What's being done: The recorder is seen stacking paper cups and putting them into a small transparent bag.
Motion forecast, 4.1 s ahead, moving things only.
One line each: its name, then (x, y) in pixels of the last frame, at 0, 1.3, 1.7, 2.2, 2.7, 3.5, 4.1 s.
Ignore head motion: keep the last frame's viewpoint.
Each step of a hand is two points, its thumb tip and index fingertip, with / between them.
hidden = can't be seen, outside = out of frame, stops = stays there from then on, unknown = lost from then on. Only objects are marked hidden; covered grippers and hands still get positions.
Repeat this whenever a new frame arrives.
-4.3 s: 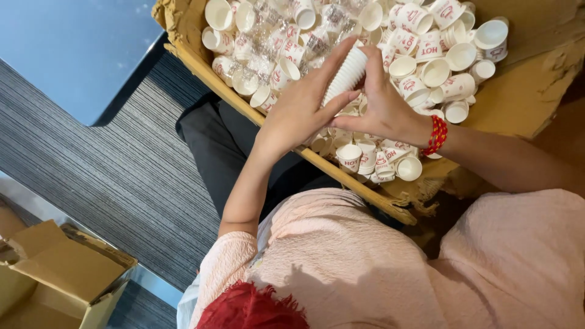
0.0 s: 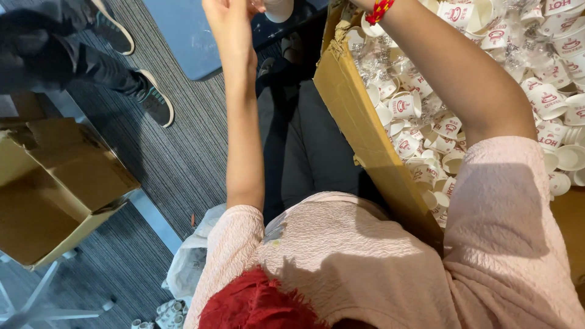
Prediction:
stack of white paper cups: hidden (573, 99) (541, 113) (496, 133) (490, 126) (490, 100) (517, 84)
small transparent plastic bag: hidden (549, 117) (504, 130) (488, 136) (484, 131) (492, 98) (517, 84)
left hand: outside (573, 46)/(578, 34) (546, 75)/(538, 73) (544, 91)/(544, 88) (507, 76)/(518, 58) (508, 114)/(531, 68) (477, 36)/(486, 22)

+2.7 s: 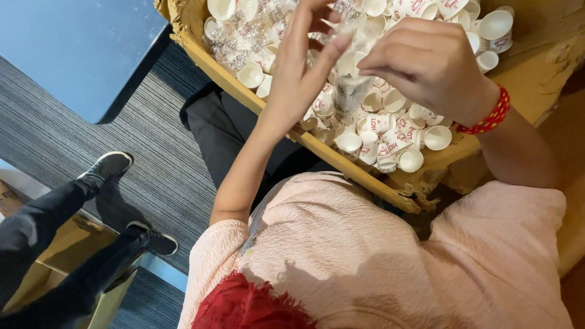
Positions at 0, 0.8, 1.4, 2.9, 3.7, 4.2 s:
stack of white paper cups: (351, 78) (334, 58) (341, 35) (89, 29) outside outside
small transparent plastic bag: (349, 84) (334, 55) (341, 35) (85, 27) outside outside
left hand: (339, 31)/(338, 12) (357, 62)/(345, 17) (279, 15)/outside (122, 37)/(70, 27) outside outside
right hand: (361, 77)/(365, 69) (341, 89)/(342, 41) (356, 73)/(366, 23) (358, 93)/(388, 51) (357, 91)/(378, 63) (358, 89)/(373, 58)

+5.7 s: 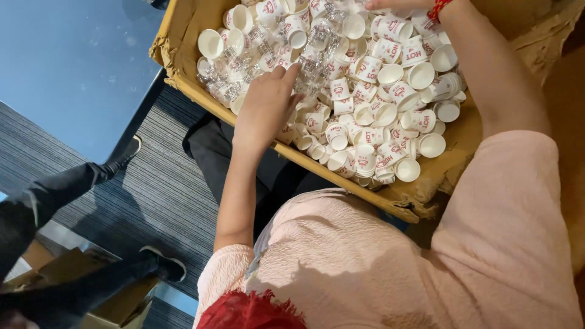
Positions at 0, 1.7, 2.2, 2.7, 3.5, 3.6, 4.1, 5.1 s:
left hand: (301, 99)/(297, 68) (302, 94)/(294, 62) (301, 89)/(292, 59) (303, 90)/(293, 59) (301, 90)/(292, 61) (301, 90)/(293, 61) (304, 90)/(294, 60) (305, 88)/(296, 58)
right hand: (370, 11)/(385, 4) (353, 59)/(342, 31) (361, 42)/(368, 45) (358, 31)/(365, 38) (331, 42)/(340, 47) (329, 40)/(338, 42) (377, 44)/(384, 45) (358, 66)/(353, 55)

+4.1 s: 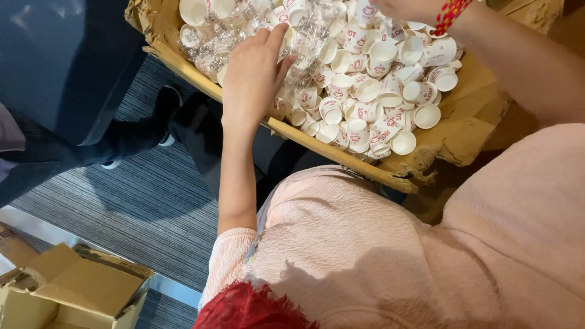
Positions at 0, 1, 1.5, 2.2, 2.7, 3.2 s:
white paper cup with red print: (366, 11) (358, 16) (345, 8) hidden hidden hidden
left hand: (293, 57)/(280, 22) (295, 54)/(282, 19) (302, 61)/(285, 10) (297, 71)/(285, 17) (293, 76)/(281, 19) (291, 75)/(280, 26)
right hand: (373, 6)/(380, 7) (353, 30)/(347, 17) (351, 7)/(358, 8) (347, 45)/(359, 25) (363, 10)/(353, 4) (360, 13)/(352, 8)

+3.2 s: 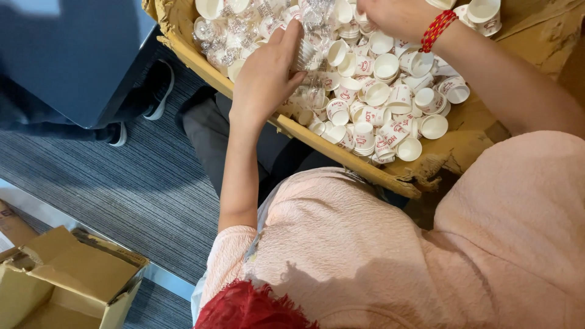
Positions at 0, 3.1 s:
short stack of white paper cups: (305, 52) (311, 39)
left hand: (302, 75)/(295, 25) (303, 75)/(302, 6)
right hand: (373, 17)/(365, 11) (349, 50)/(344, 43)

